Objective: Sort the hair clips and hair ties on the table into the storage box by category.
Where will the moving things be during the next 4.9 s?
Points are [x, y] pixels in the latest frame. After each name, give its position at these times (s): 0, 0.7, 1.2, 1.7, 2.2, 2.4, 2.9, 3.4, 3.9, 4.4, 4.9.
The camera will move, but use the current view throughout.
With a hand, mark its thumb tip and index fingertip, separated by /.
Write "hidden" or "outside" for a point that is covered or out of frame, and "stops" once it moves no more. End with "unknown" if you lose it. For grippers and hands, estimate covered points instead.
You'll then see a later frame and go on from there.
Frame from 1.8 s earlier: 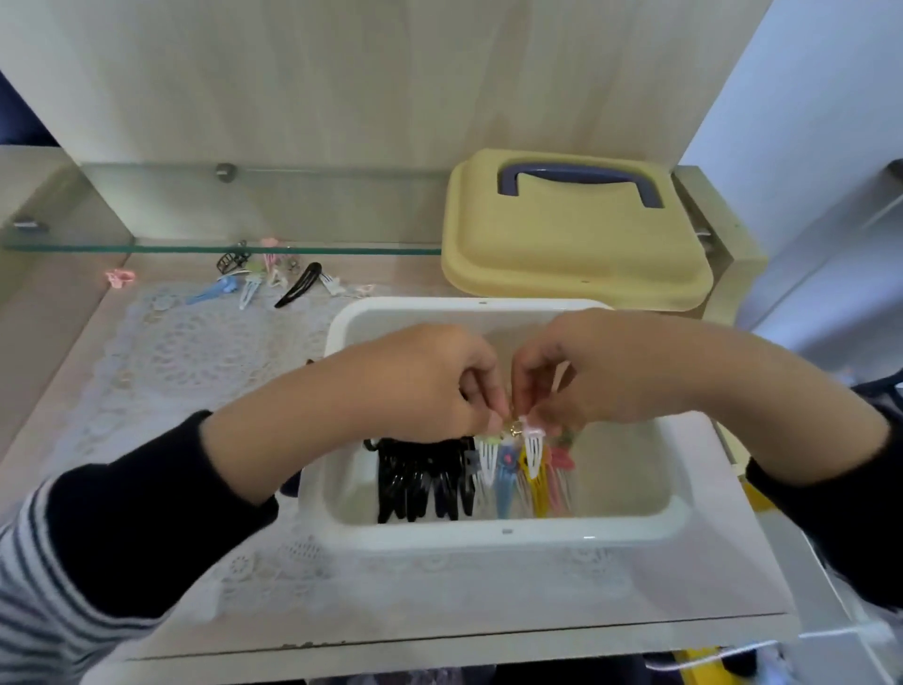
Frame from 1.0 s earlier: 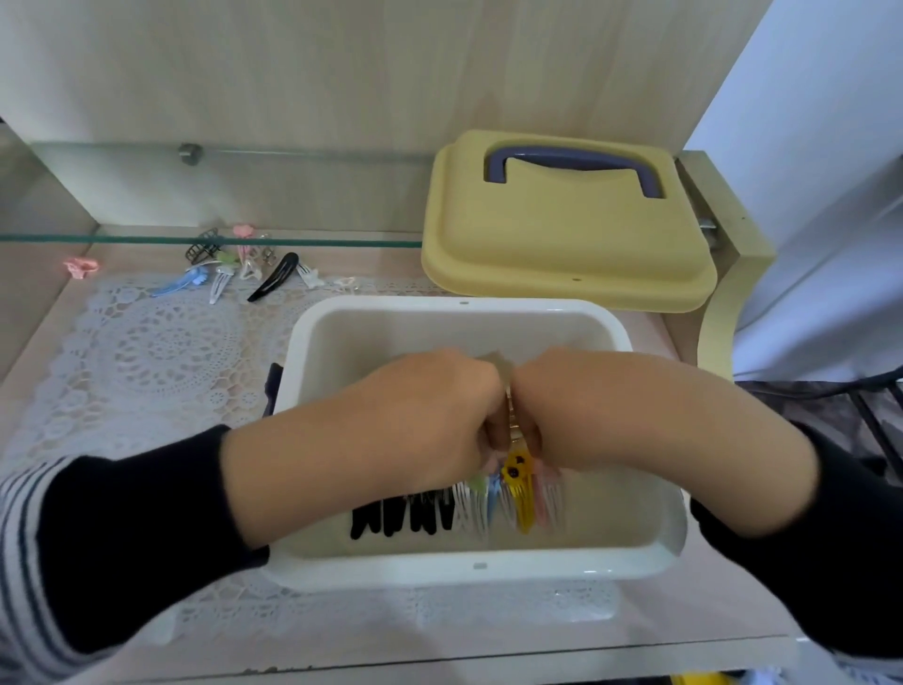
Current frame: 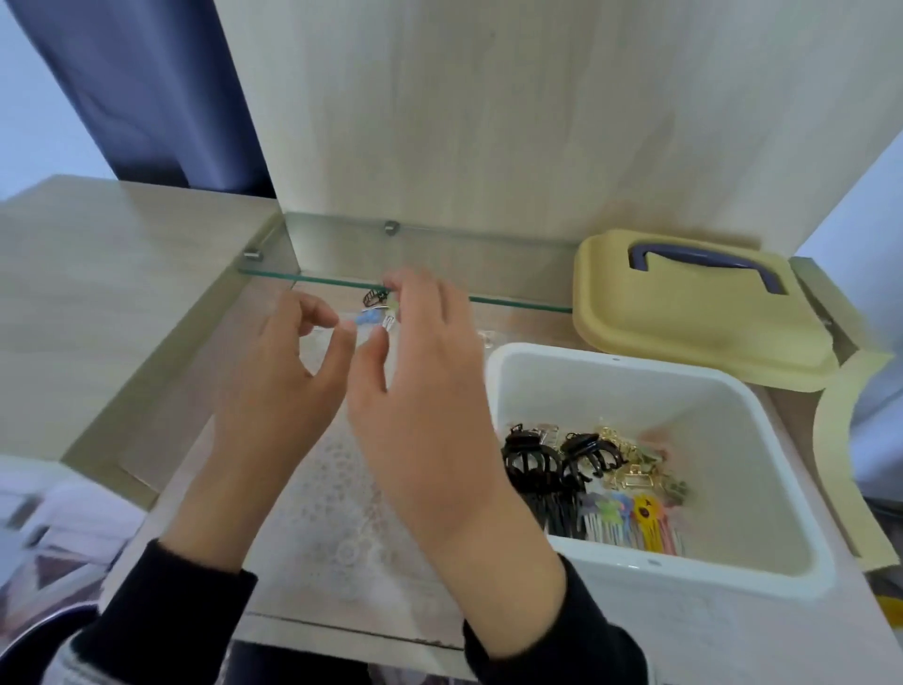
blue flower snap clip: [368, 316] [368, 316] [348, 343] [354, 333] [345, 334] [328, 332] [408, 259] [546, 343] [545, 347] [550, 345] [645, 489]
long black snap clip: [438, 320] [428, 317] [407, 335] [387, 351] [391, 359] [402, 342] [453, 261] [575, 446] [553, 494] hidden hidden
left hand: [352, 332]/[335, 325] [344, 350]/[338, 321] [353, 345]/[340, 337] [346, 334]/[346, 341] [341, 344]/[350, 324] [328, 343]/[331, 324] [415, 268]/[414, 236] [558, 347]/[557, 326] [558, 350]/[562, 325] [565, 351]/[566, 325] [666, 488]/[669, 475]
right hand: [380, 330]/[380, 288] [378, 354]/[414, 320] [389, 367]/[407, 334] [391, 380]/[386, 355] [381, 417]/[372, 386] [360, 395]/[356, 364] [446, 268]/[434, 250] [587, 418]/[580, 419] [552, 470]/[540, 479] [581, 435]/[554, 432] [659, 394]/[649, 391]

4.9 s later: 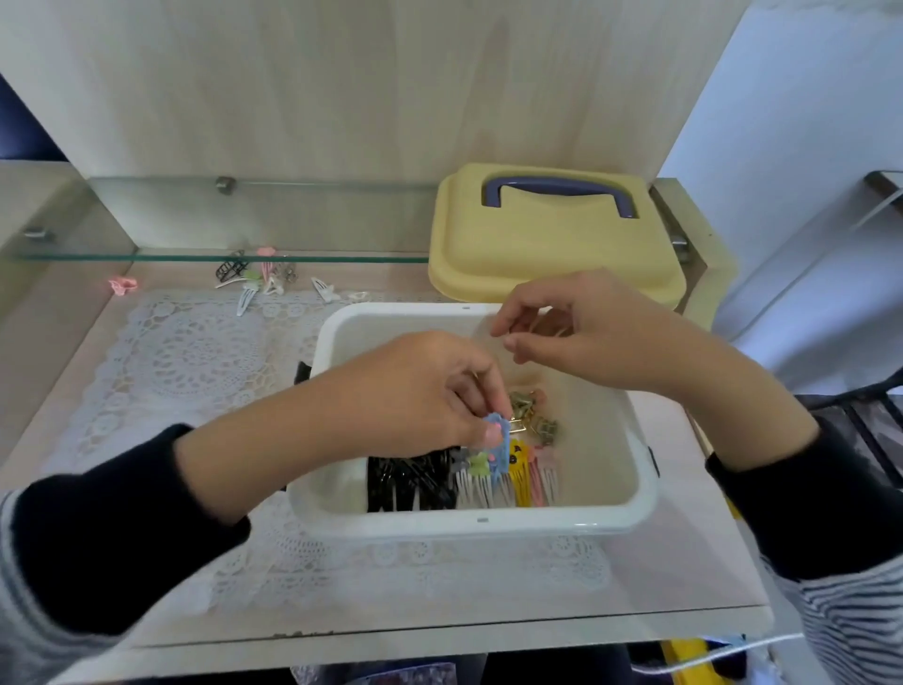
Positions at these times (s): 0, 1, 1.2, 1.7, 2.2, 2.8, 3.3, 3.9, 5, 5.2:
blue flower snap clip: [498, 438] [501, 479] [497, 465] stops
white star snap clip: [247, 297] [247, 297] [247, 297] [247, 297] [247, 297] [247, 297] [221, 321] [212, 344] [136, 291] [235, 266]
white snap clip with white ornament: [326, 291] [326, 291] [326, 291] [326, 291] [326, 291] [326, 291] [301, 295] [262, 318] [152, 246] [355, 222]
left hand: [507, 436]/[510, 422] [515, 447]/[523, 431] [494, 412]/[499, 397] [333, 335]/[347, 307] [157, 398]/[155, 359] [202, 338]/[222, 299] [194, 344]/[216, 334] [211, 336]/[211, 324] [181, 276]/[143, 266] [279, 254]/[242, 239]
right hand: [506, 338]/[496, 337] [505, 339]/[494, 337] [504, 338]/[490, 336] [430, 298]/[417, 267] [151, 376]/[150, 305] [280, 350]/[310, 301] [277, 340]/[305, 300] [276, 359]/[267, 333] [172, 269]/[160, 238] [374, 232]/[353, 216]

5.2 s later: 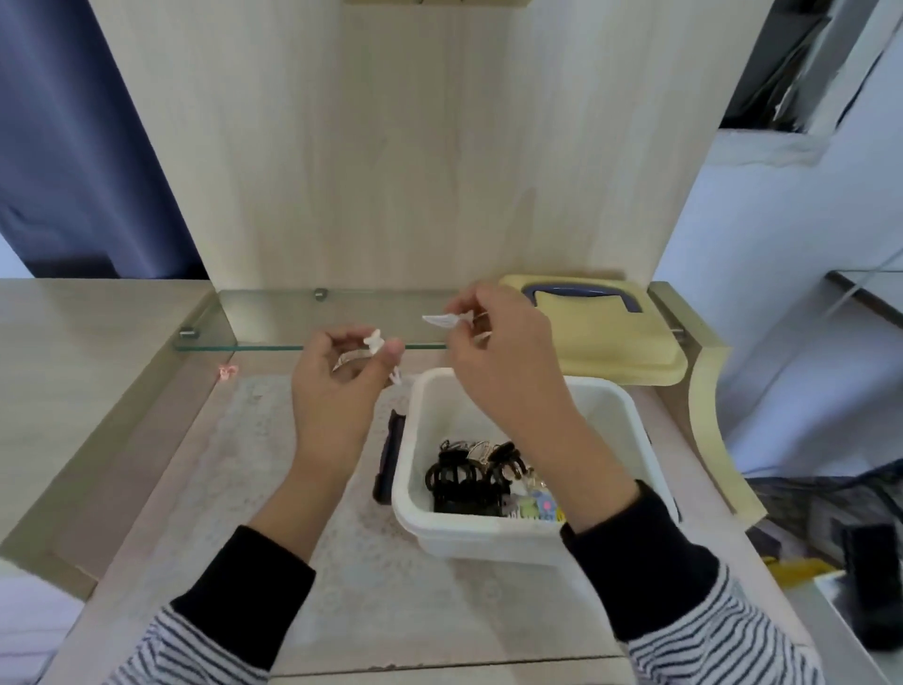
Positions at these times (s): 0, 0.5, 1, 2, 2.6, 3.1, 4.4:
white star snap clip: [361, 350] [485, 396] [521, 457] [537, 525] stops
white snap clip with white ornament: [446, 319] [536, 389] [567, 455] [585, 519] stops
left hand: [394, 341]/[371, 332] [509, 392]/[492, 379] [551, 464]/[531, 434] [553, 510]/[551, 473] [408, 378]/[424, 367] [271, 462]/[253, 432] [241, 395]/[249, 378]
right hand: [463, 325]/[449, 315] [553, 382]/[540, 381] [572, 435]/[558, 441] [581, 463]/[563, 469] [484, 362]/[471, 348] [257, 465]/[281, 413] [339, 402]/[389, 365]

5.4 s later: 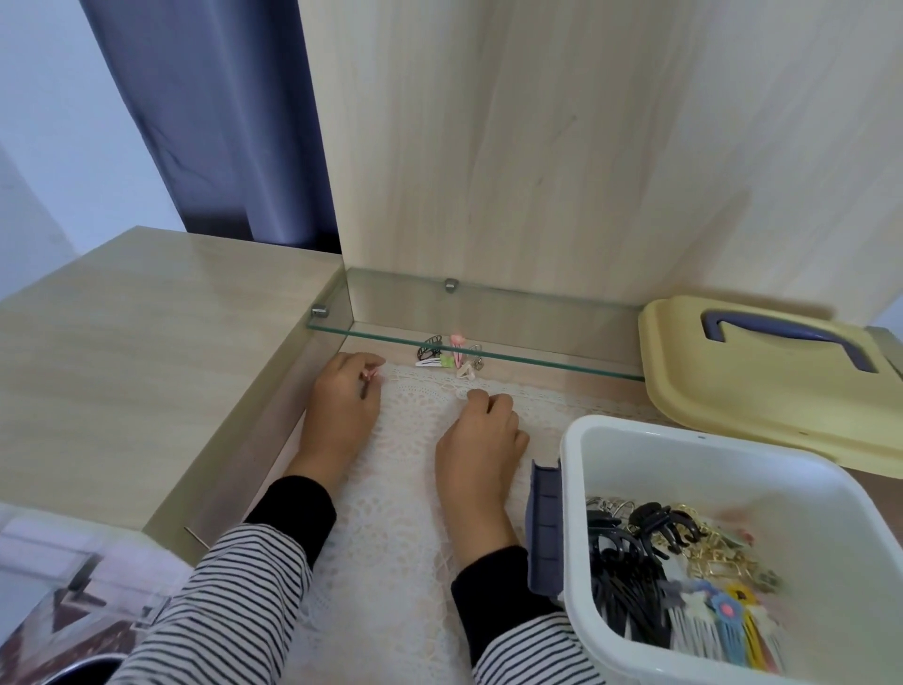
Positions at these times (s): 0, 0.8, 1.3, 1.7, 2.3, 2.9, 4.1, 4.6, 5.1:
small pink claw clip: [368, 373] [502, 388] [653, 406] [680, 465] [712, 538] [719, 573] stops
small pale peach claw clip: [464, 370] [464, 370] [464, 370] [464, 370] [464, 370] [464, 370] [464, 370] [459, 377] [453, 384]
left hand: [374, 376]/[379, 361] [419, 393]/[430, 388] [670, 415]/[693, 404] [743, 558]/[750, 539] [724, 557]/[737, 533] [645, 418]/[667, 407] [398, 405]/[400, 384] [423, 382]/[431, 364] [424, 384]/[423, 377]
right hand: [470, 443]/[466, 415] [433, 404]/[430, 349] [727, 448]/[748, 464] [782, 510]/[746, 494] [771, 510]/[728, 487] [761, 422]/[731, 410] [440, 415]/[451, 390] [452, 410]/[460, 370] [456, 405]/[458, 383]

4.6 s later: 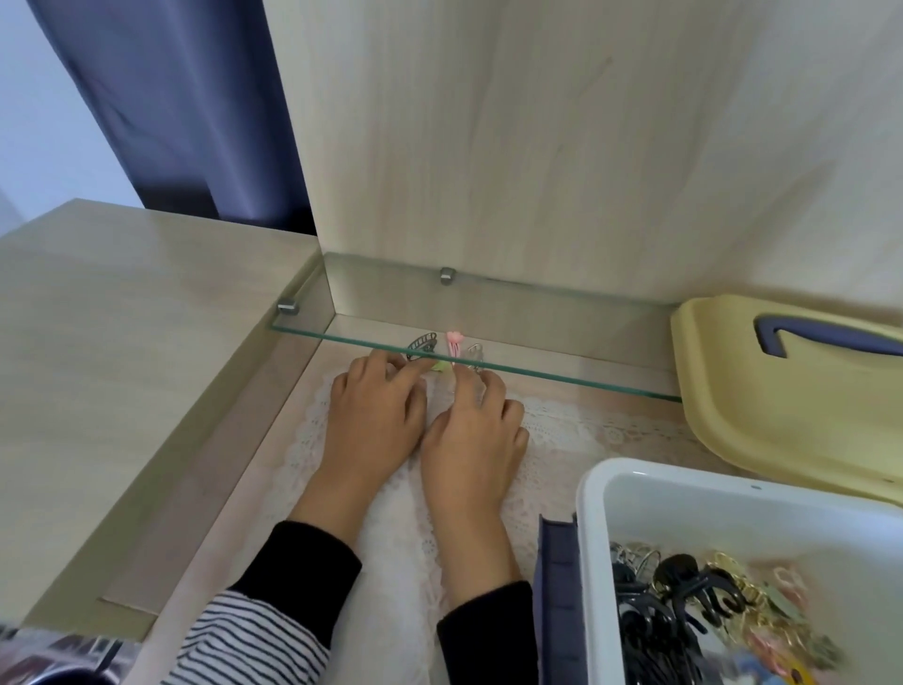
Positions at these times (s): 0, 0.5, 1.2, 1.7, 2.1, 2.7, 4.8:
white snap clip with bright green star: [437, 366] [421, 379] [416, 375] [398, 399] [480, 405] [778, 631] outside
small pale peach claw clip: [455, 386] [449, 393] [444, 397] [505, 418] [612, 454] [818, 596] hidden
left hand: [413, 390]/[423, 366] [415, 391]/[414, 383] [396, 386]/[414, 361] [386, 424]/[418, 390] [494, 419]/[522, 393] [800, 656]/[819, 613] [389, 467]/[389, 413]
right hand: [448, 422]/[457, 376] [451, 417]/[455, 391] [441, 412]/[445, 386] [409, 462]/[400, 411] [627, 463]/[589, 434] [849, 587]/[794, 580] [420, 543]/[409, 460]

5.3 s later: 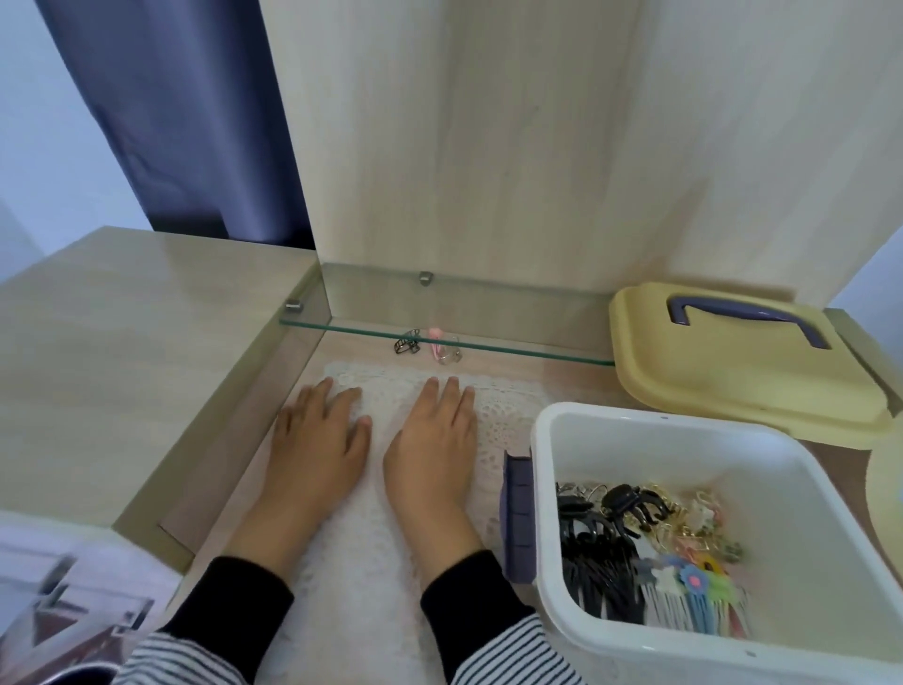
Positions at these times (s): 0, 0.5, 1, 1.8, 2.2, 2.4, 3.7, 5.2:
black wire claw clip: [408, 342] [408, 342] [405, 349] [397, 359] [390, 356] [378, 378] [597, 442] [553, 491]
silver wire claw clip: [450, 352] [447, 357] [445, 363] [443, 368] [440, 361] [426, 376] [637, 471] [633, 490]
right hand: [417, 425]/[441, 372] [428, 386]/[445, 344] [435, 378]/[449, 362] [434, 375]/[454, 363] [438, 382]/[446, 352] [424, 394]/[428, 368] [629, 472]/[620, 457] [807, 415]/[789, 409]

